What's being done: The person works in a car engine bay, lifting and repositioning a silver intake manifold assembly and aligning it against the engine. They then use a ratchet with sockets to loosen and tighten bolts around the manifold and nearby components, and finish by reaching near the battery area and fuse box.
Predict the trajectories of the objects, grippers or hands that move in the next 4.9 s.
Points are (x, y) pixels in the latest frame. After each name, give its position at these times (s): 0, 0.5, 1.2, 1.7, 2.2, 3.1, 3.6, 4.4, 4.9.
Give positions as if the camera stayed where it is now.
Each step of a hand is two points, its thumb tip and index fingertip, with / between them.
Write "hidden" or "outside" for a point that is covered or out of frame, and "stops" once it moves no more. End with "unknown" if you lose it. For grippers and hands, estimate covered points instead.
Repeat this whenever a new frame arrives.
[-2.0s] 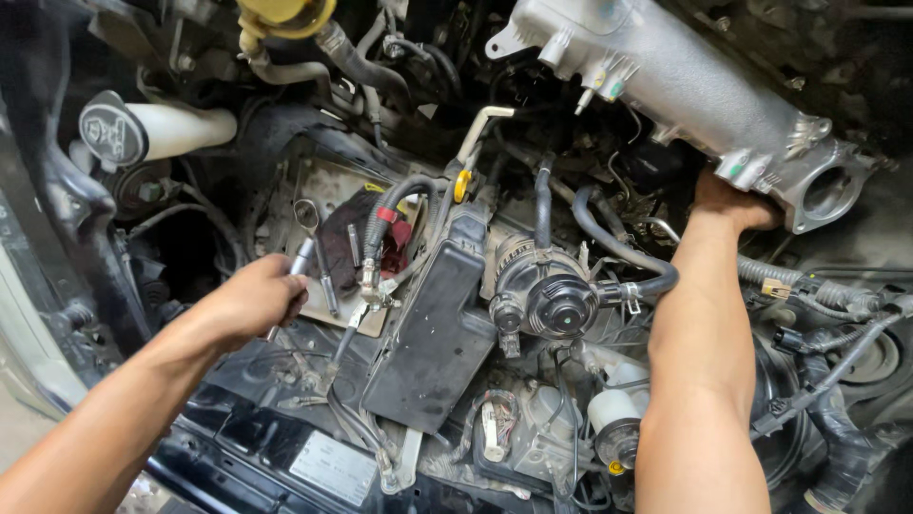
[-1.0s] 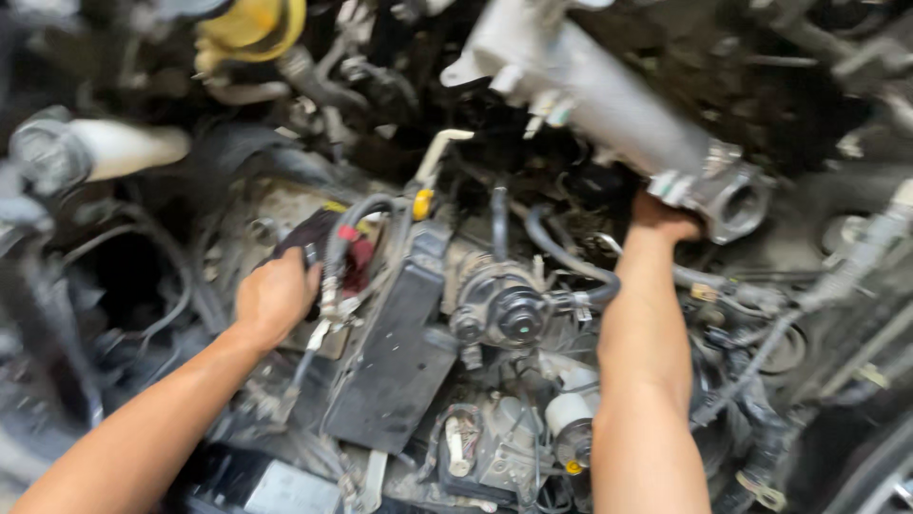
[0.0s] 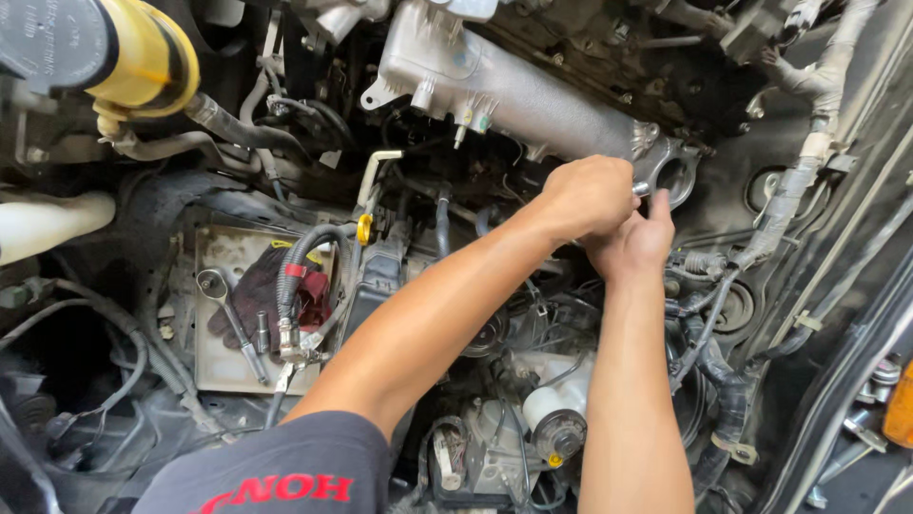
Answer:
chrome extension bar with deep socket: (638, 190) (651, 221) (652, 220) (603, 239) (580, 209) hidden hidden hidden hidden
left hand: (635, 206)/(615, 198) (650, 192)/(644, 177) (635, 185)/(626, 173) (605, 174)/(594, 167) (573, 100)/(560, 70) stops
right hand: (651, 187)/(619, 173) (709, 208)/(680, 193) (627, 209)/(645, 202) (619, 203)/(604, 195) (597, 177)/(593, 167) (626, 168)/(620, 155) (626, 185)/(620, 166) (625, 188)/(619, 166) (630, 192)/(621, 178)

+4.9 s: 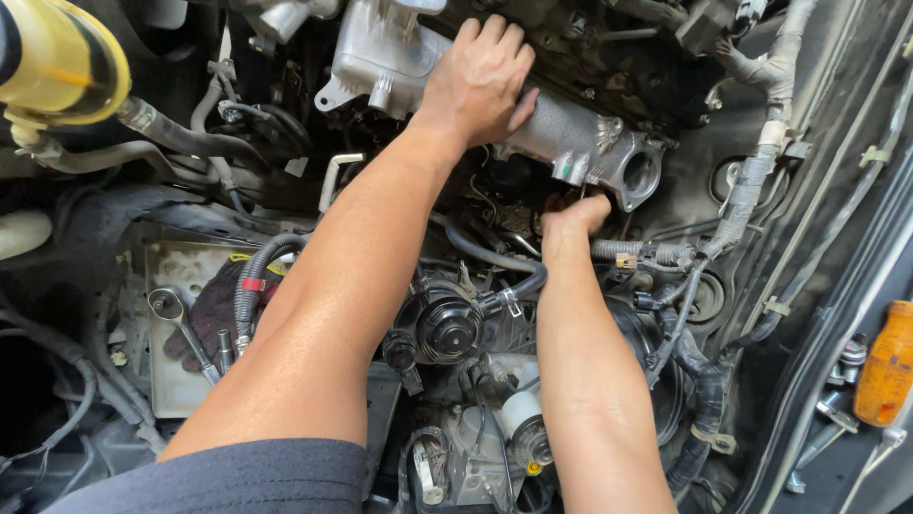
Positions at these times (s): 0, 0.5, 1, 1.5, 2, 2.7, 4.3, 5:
right hand: (599, 188)/(589, 175) (593, 186)/(588, 171) (598, 192)/(588, 180) (590, 184)/(582, 166) (598, 200)/(592, 185) (577, 189)/(572, 175) (581, 197)/(579, 179) (578, 189)/(577, 176)

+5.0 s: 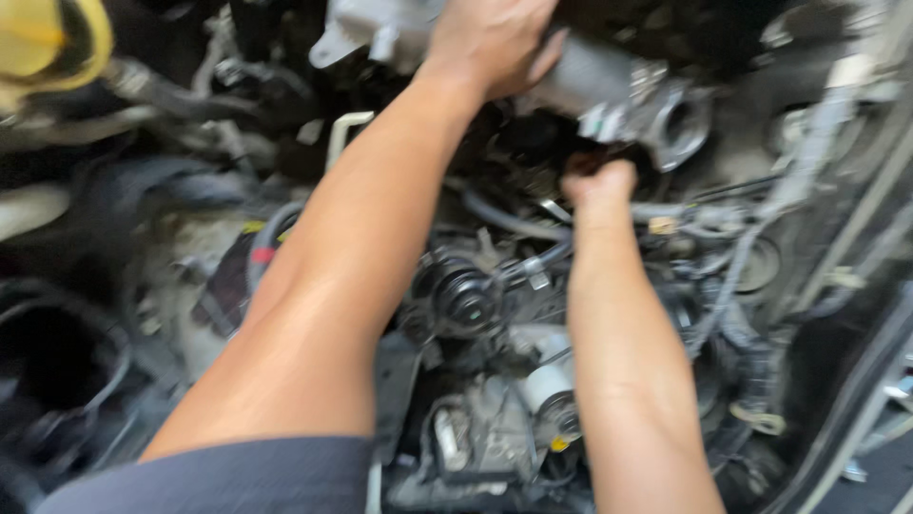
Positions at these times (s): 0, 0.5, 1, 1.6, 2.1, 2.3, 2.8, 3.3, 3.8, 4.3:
chrome ratchet wrench: hidden hidden (220, 309) (126, 322) (546, 189) (552, 173) (548, 168) (556, 161) (549, 166) (545, 180)

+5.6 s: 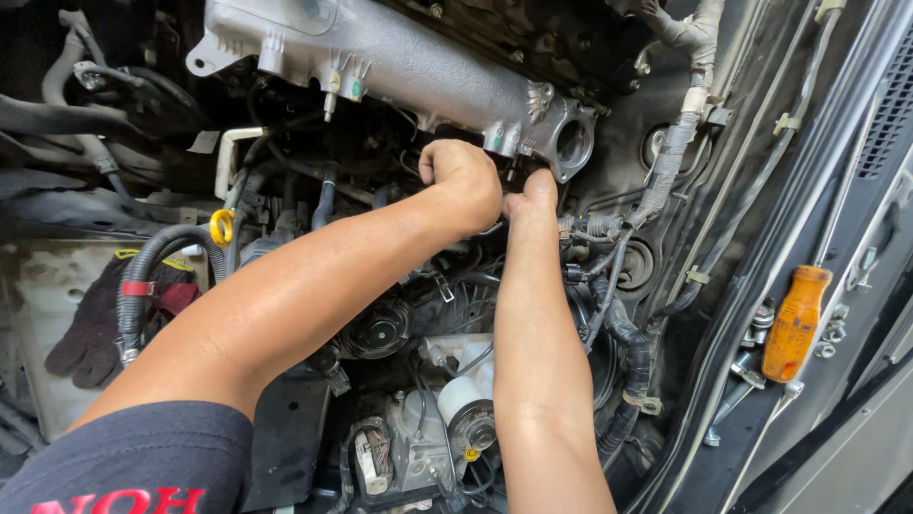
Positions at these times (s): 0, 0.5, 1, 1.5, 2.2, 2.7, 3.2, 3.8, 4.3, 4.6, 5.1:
chrome ratchet wrench: hidden hidden (490, 186) (472, 180) (450, 174) (475, 182) (495, 190) (518, 199) hidden hidden hidden
left hand: (456, 210)/(454, 192) (458, 189)/(451, 172) (456, 193)/(456, 180) (455, 186)/(443, 175) (428, 199)/(415, 175) (459, 185)/(452, 181) (529, 182)/(520, 185) (511, 164)/(515, 180) (523, 166)/(523, 184) (507, 158)/(504, 176) (518, 179)/(513, 194)
right hand: (537, 157)/(521, 143) (524, 162)/(516, 148) (518, 174)/(502, 167) (510, 174)/(497, 155) (506, 163)/(489, 138) (514, 161)/(499, 144) (530, 147)/(501, 144) (508, 180)/(506, 190) (532, 206)/(539, 206) (512, 199)/(513, 204) (530, 202)/(530, 212)

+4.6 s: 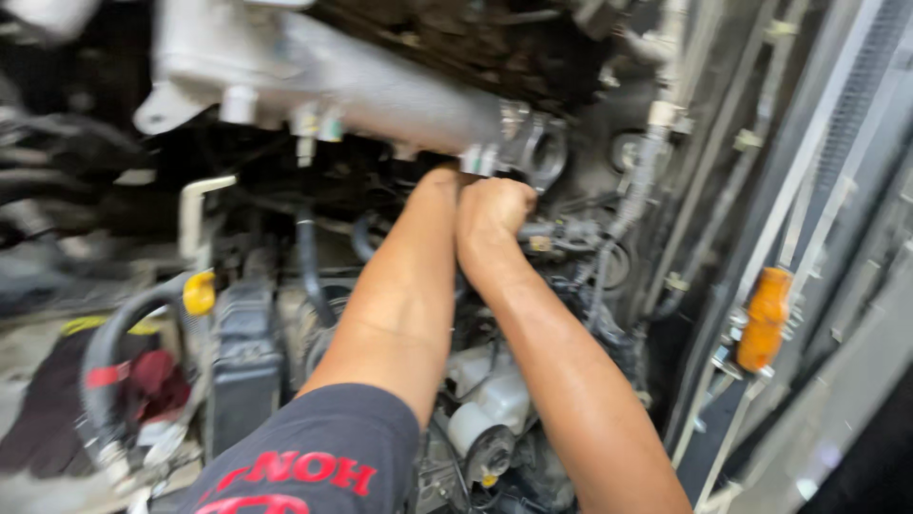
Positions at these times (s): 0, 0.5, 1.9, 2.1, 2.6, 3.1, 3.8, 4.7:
left hand: (471, 164)/(470, 182) (484, 182)/(480, 198) (489, 195)/(487, 206) (490, 197)/(487, 209) (489, 199)/(487, 208) (483, 192)/(481, 201) (490, 202)/(490, 209) (490, 202)/(490, 207)
right hand: (482, 207)/(483, 211) (500, 208)/(500, 217) (530, 199)/(553, 223) (535, 199)/(558, 223) (545, 201)/(566, 222) (513, 208)/(524, 214) (516, 213)/(546, 224) (524, 213)/(557, 225)

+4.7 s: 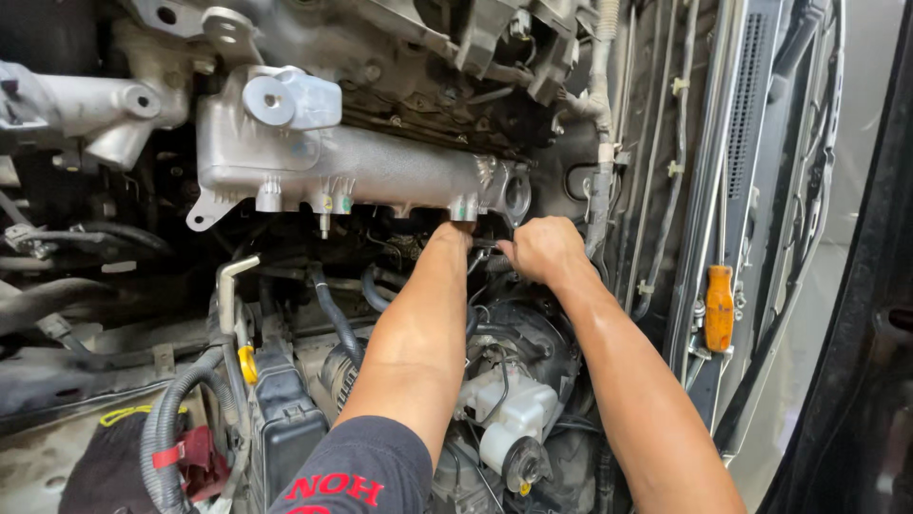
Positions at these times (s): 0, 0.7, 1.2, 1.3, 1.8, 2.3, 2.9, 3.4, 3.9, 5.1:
chrome ratchet wrench: (495, 244) (469, 243) (505, 308) (469, 365) outside outside (91, 513) (39, 451) (60, 434) (121, 397)
chrome extension bar with deep socket: hidden hidden (467, 221) (420, 250) outside (97, 476) hidden hidden hidden (49, 443)
left hand: (466, 239)/(466, 244) (442, 237)/(443, 238) (449, 247)/(448, 246) (398, 286)/(401, 273) outside outside (66, 431)/outside (45, 473)/(20, 477) (41, 490)/(42, 472) (180, 415)/(174, 402)
right hand: (501, 246)/(530, 252) (477, 254)/(500, 244) (508, 337)/(526, 320) (484, 408)/(498, 380) outside (114, 418)/(115, 389) (96, 375)/(83, 380) (72, 381)/(137, 359) (73, 404)/(139, 375) outside

